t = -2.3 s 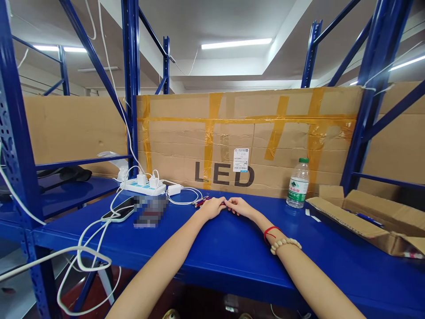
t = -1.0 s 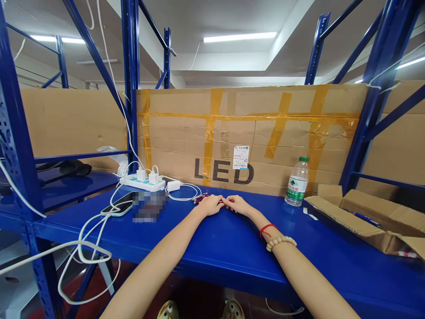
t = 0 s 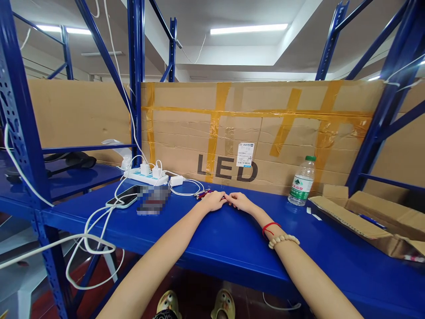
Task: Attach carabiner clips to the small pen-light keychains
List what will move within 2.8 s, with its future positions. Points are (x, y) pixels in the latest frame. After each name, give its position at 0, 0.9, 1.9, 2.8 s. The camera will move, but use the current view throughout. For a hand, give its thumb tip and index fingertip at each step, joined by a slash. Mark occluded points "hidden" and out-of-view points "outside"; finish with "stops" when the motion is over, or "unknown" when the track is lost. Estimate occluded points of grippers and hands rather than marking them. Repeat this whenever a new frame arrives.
left hand: (227, 199)/(225, 200) (228, 197)/(227, 199) (230, 192)/(230, 194) (253, 238)/(248, 244)
right hand: (223, 195)/(230, 204) (225, 194)/(229, 202) (230, 186)/(228, 204) (301, 285)/(301, 281)

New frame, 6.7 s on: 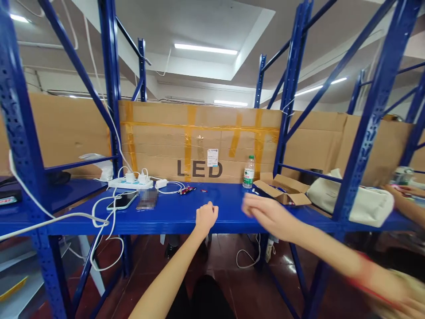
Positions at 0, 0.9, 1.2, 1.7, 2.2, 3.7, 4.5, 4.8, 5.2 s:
left hand: (213, 205)/(212, 210) (204, 197)/(205, 198) stops
right hand: (239, 206)/(234, 209) (205, 195)/(204, 194) stops

